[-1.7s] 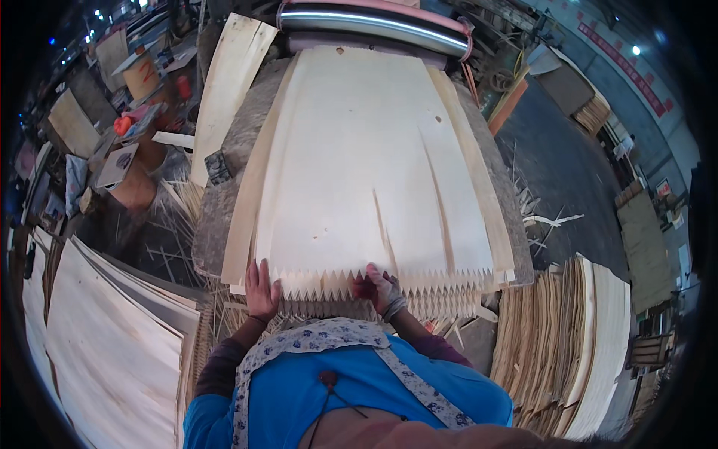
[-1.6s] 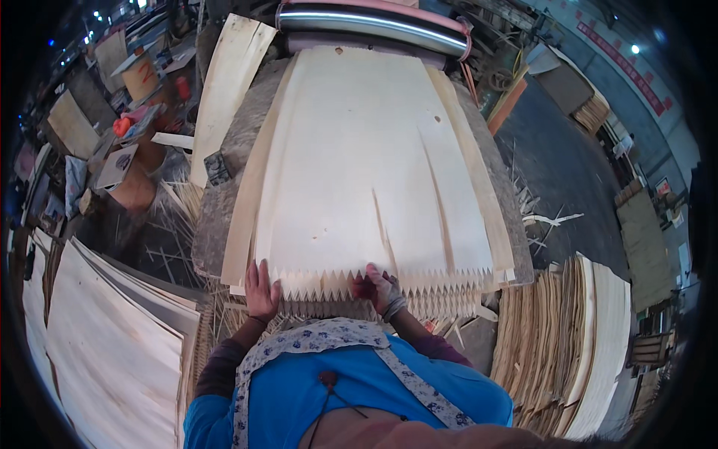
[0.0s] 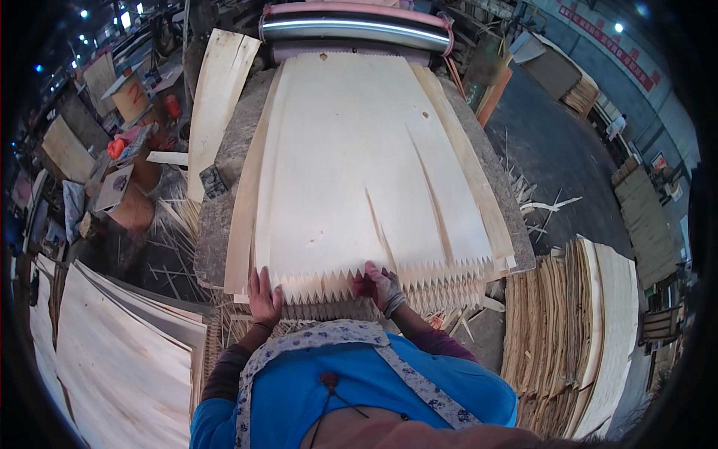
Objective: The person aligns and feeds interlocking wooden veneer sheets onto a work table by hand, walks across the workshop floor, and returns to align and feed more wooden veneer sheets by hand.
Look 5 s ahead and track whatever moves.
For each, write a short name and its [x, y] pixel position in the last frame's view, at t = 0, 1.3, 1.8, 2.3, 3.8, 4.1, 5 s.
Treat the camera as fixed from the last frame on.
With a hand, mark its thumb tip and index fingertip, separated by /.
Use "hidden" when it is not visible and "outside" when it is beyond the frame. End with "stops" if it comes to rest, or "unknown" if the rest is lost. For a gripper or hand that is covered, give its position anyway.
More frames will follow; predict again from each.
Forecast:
right hand: [372, 263]/[364, 272] [354, 234]/[343, 243] [272, 188]/[271, 178] [271, 191]/[270, 185] [269, 194]/[268, 188] [268, 195]/[266, 189] [275, 188]/[271, 181]

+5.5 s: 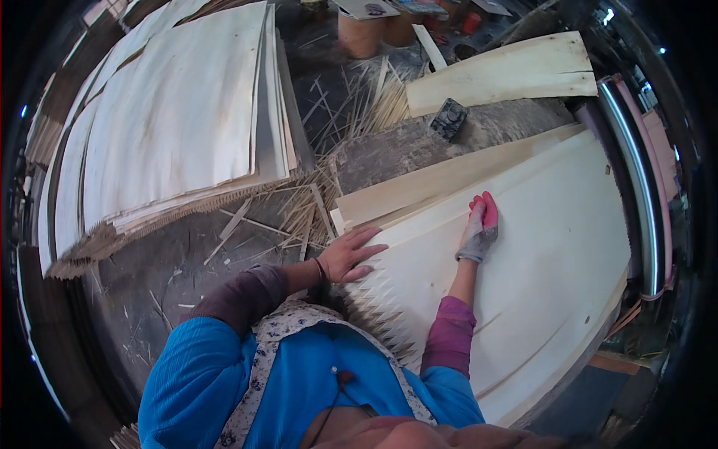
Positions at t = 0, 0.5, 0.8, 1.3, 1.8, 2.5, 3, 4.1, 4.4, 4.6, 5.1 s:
left hand: [368, 268]/[383, 245] [349, 265]/[350, 232] [298, 255]/[292, 239] [220, 208]/[232, 218] [176, 215]/[199, 208] [136, 212]/[145, 211] [187, 155]/[166, 146] [215, 159]/[186, 155] unknown
right hand: [483, 203]/[486, 194] [488, 202]/[490, 194] [485, 199]/[489, 192] [487, 200]/[495, 196] [475, 206]/[492, 205] [428, 200]/[457, 200] [430, 207]/[454, 205] [420, 206]/[446, 202] [428, 188]/[447, 195] [415, 141]/[425, 146] [382, 103]/[389, 110]

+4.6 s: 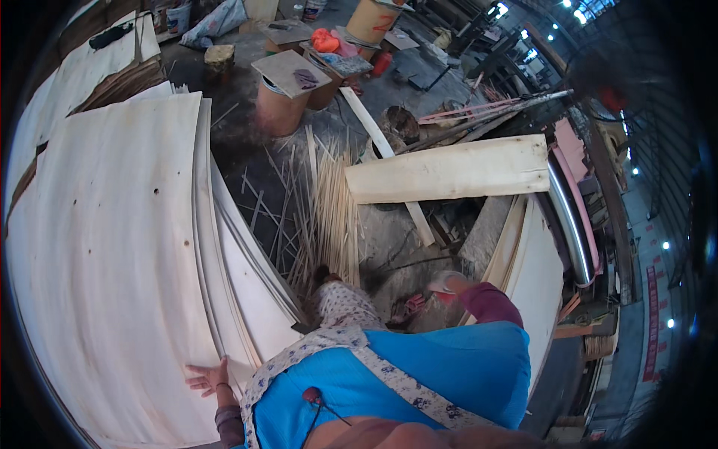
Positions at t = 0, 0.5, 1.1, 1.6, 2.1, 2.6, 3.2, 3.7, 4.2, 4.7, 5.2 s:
long narrow pale veneer strip: [384, 147] [384, 147] [384, 147] [384, 147] [384, 147] [384, 147] [360, 136] [374, 130] [457, 61] [499, 40] [504, 98]
left hand: [224, 363]/[185, 369] [210, 301]/[172, 317] [214, 307]/[173, 320] [208, 301]/[167, 313] [201, 301]/[188, 315] [197, 234]/[186, 244] [259, 157]/[251, 165] [247, 130]/[247, 136] [247, 114]/[246, 116] [282, 92]/[282, 94] [340, 74]/[339, 76]
right hand: [430, 292]/[435, 291] [377, 248]/[380, 249] [367, 239]/[371, 245] [416, 234]/[418, 241] [390, 215]/[391, 221] [372, 171]/[379, 169] [374, 133]/[382, 136] [386, 131]/[389, 136] [456, 59]/[459, 67] [505, 28]/[512, 34] [482, 94]/[480, 99]

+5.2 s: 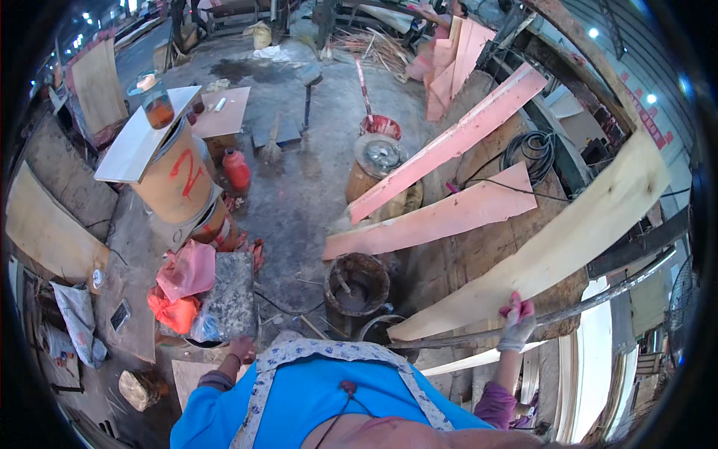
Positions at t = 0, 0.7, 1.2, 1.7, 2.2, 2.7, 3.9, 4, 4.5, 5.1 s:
long narrow pale veneer strip: [547, 258] [487, 340] hidden hidden hidden hidden hidden hidden hidden hidden
left hand: [250, 339]/[250, 336] [258, 239]/[258, 242] [238, 205]/[238, 209] [248, 180]/[245, 184] [272, 112]/[272, 115] [313, 75]/[313, 77] [306, 65]/[304, 66] [306, 64]/[304, 66] [312, 48]/[313, 51] [304, 65]/[303, 65]
right hand: [517, 295]/[513, 299] [389, 322]/[390, 326] [368, 229]/[369, 235] [377, 139]/[377, 144] [362, 75]/[365, 75] [363, 67]/[362, 66] [400, 64]/[406, 67] [396, 68]/[400, 72] [386, 67]/[388, 70] [380, 67]/[381, 70]

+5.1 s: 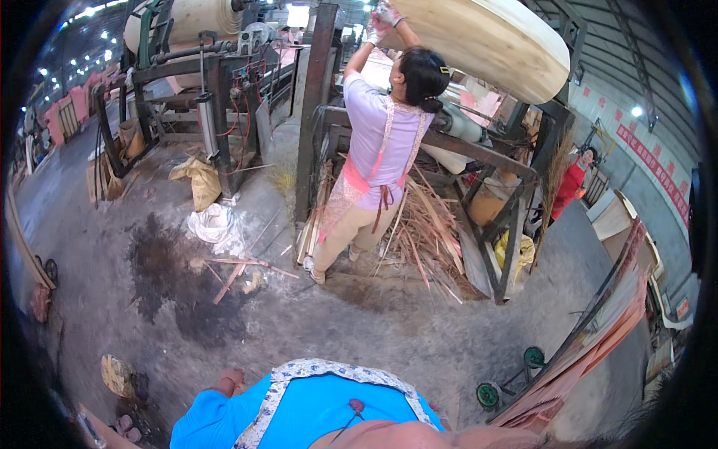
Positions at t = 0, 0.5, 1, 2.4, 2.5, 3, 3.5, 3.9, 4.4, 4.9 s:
right hand: [417, 409]/[416, 412] [423, 404]/[422, 408] [419, 404]/[419, 404] [415, 411]/[413, 414] [416, 408]/[413, 410] [416, 410]/[416, 411] [415, 409]/[415, 409] [415, 411]/[414, 411] [414, 405]/[412, 404] [393, 433]/[393, 432]

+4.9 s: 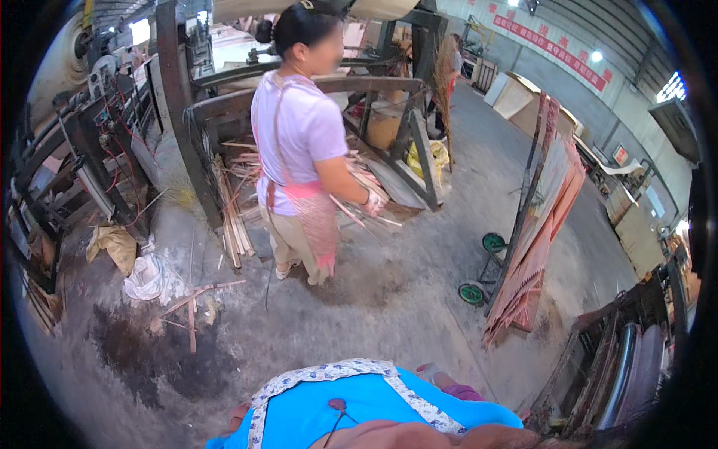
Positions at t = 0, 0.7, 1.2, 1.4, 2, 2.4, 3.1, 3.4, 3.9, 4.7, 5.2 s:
left hand: [252, 407]/[251, 405] [260, 390]/[259, 387] [275, 400]/[271, 393] [290, 378]/[288, 372] [317, 343]/[317, 340] [226, 256]/[226, 252] [418, 377]/[424, 378] [379, 367]/[383, 368] [402, 381]/[405, 383] [459, 431]/[457, 433] outside
right hand: [414, 373]/[414, 372] [424, 403]/[423, 404] [423, 440]/[420, 439] [431, 439]/[430, 438] [497, 324]/[503, 308] [459, 364]/[464, 352] outside outside outside outside outside

